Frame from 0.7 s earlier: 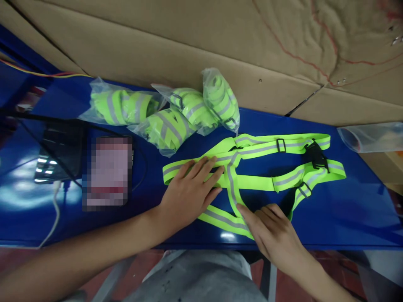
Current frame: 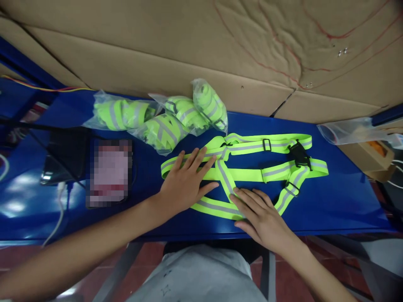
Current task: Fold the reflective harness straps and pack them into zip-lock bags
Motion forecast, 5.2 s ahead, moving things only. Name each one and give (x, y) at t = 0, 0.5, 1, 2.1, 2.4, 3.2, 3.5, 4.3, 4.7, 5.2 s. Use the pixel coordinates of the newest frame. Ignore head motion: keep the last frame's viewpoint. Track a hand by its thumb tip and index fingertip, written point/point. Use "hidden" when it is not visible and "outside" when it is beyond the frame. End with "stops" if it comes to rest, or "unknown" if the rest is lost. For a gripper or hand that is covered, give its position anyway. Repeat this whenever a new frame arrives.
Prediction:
left hand: (216, 181)/(217, 157) (210, 179)/(217, 159) (213, 188)/(217, 163) (206, 194)/(226, 177) (197, 176)/(216, 174) (207, 175)/(208, 165) (197, 171)/(202, 167) (201, 167)/(203, 159) (212, 202)/(212, 182) (211, 196)/(210, 179)
right hand: (236, 223)/(229, 199) (285, 203)/(279, 189) (293, 183)/(296, 179) (288, 156)/(290, 155) (288, 156)/(289, 154) (261, 153)/(256, 141) (257, 153)/(254, 145) (259, 148)/(255, 141) (274, 207)/(270, 189) (276, 174)/(275, 173)

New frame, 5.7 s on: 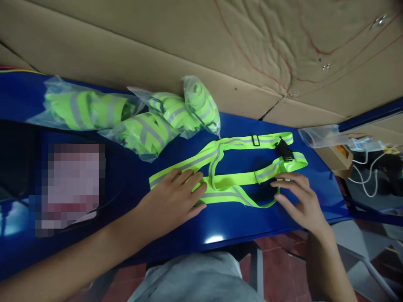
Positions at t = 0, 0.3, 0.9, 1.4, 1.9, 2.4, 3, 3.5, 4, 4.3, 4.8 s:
neon green reflective harness: (230, 179) (230, 180) (228, 176) (222, 175) (216, 172) (210, 171) (209, 173) (212, 166) (219, 161) (219, 164) (217, 180)
left hand: (202, 201)/(203, 188) (202, 199)/(204, 187) (199, 193)/(200, 182) (200, 192)/(201, 181) (257, 211)/(261, 183) (244, 201)/(254, 181) (257, 189)/(257, 185) (258, 177)/(256, 176) (266, 172)/(273, 156) (261, 168)/(270, 159) (249, 168)/(259, 157)
right hand: (273, 194)/(271, 186) (279, 191)/(277, 191) (257, 167)/(254, 165) (257, 171)/(252, 167) (255, 170)/(252, 169) (275, 152)/(283, 143) (277, 153)/(281, 144) (279, 154)/(274, 144) (268, 166)/(276, 160) (266, 164)/(270, 157) (268, 165)/(264, 143)

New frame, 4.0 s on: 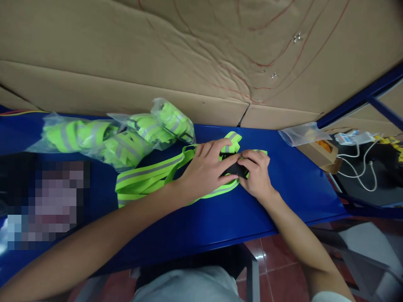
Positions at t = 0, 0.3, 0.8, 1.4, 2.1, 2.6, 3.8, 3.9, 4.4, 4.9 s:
neon green reflective harness: (186, 168) (186, 171) (190, 186) (187, 185) (200, 183) (209, 181) (199, 159) (198, 158) (201, 146) (206, 128)
left hand: (235, 174)/(238, 158) (229, 171)/(236, 161) (221, 173)/(229, 160) outside/(111, 24) unknown
right hand: (237, 168)/(237, 161) (237, 167)/(229, 158) (241, 168)/(228, 147) (345, 141)/(340, 129) unknown

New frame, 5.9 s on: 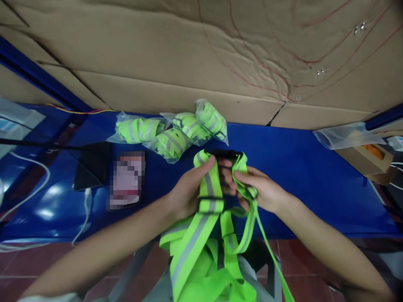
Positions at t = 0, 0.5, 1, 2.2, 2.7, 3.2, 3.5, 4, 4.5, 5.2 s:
neon green reflective harness: (213, 218) (216, 206) (213, 204) (214, 195) (216, 191) (214, 196) (217, 199) (209, 195) (215, 198) (215, 200)
left hand: (216, 158)/(228, 169) (230, 174)/(229, 166) (226, 187)/(227, 175) (222, 169)/(236, 188) (217, 173)/(234, 175) (221, 173)/(226, 169) (222, 179)/(226, 165) (211, 170)/(228, 162) (228, 190)/(235, 188) (222, 191)/(233, 183)
right hand: (234, 176)/(227, 183) (226, 169)/(226, 176) (225, 178)/(222, 164) (236, 177)/(227, 158) (227, 176)/(227, 161) (235, 180)/(220, 165) (227, 186)/(225, 163) (230, 179)/(226, 165) (233, 177)/(222, 168) (227, 186)/(223, 171)

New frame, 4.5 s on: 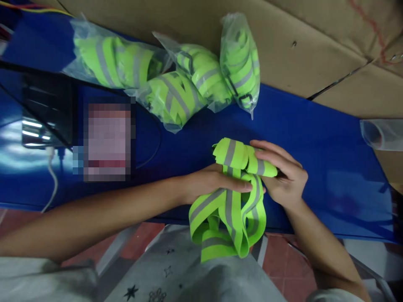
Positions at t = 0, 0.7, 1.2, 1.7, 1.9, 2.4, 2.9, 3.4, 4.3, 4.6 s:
neon green reflective harness: (233, 191) (235, 196) (233, 201) (236, 204) (235, 198) (244, 189) (242, 191) (237, 190) (239, 175) (232, 158)
left hand: (257, 188)/(260, 182) (258, 197)/(260, 175) (260, 202)/(256, 184) (261, 205)/(251, 182) (258, 195)/(252, 170) (256, 192)/(255, 161) (252, 175)/(259, 171) (249, 166)/(262, 166) (251, 173)/(247, 139) (238, 133)/(244, 136)
right hand: (259, 166)/(253, 155) (251, 178)/(251, 158) (248, 185)/(244, 151) (249, 189)/(248, 160) (250, 180)/(254, 153) (264, 159)/(268, 142) (259, 167)/(269, 151) (261, 171)/(259, 169) (253, 175)/(256, 133) (244, 170)/(237, 164)

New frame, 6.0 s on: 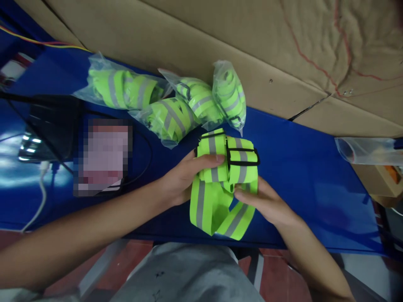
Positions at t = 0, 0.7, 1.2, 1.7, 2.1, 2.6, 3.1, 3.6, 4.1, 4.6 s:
neon green reflective harness: (225, 176) (230, 193) (230, 206) (238, 195) (241, 194) (234, 180) (226, 173) (232, 179) (228, 184) (233, 182)
left hand: (230, 160)/(234, 152) (243, 190)/(234, 152) (245, 198)/(240, 155) (244, 215)/(252, 196) (242, 216)/(252, 194) (232, 176)/(251, 176) (237, 177)/(238, 151) (241, 192)/(243, 156) (246, 196)/(244, 179) (243, 191)/(241, 177)
right hand: (237, 188)/(230, 169) (242, 189)/(239, 167) (238, 192)/(231, 171) (247, 171)/(239, 154) (252, 175)/(251, 156) (245, 188)/(239, 167) (231, 212)/(226, 183) (243, 182)/(255, 151) (246, 195)/(234, 164) (319, 139)/(339, 126)

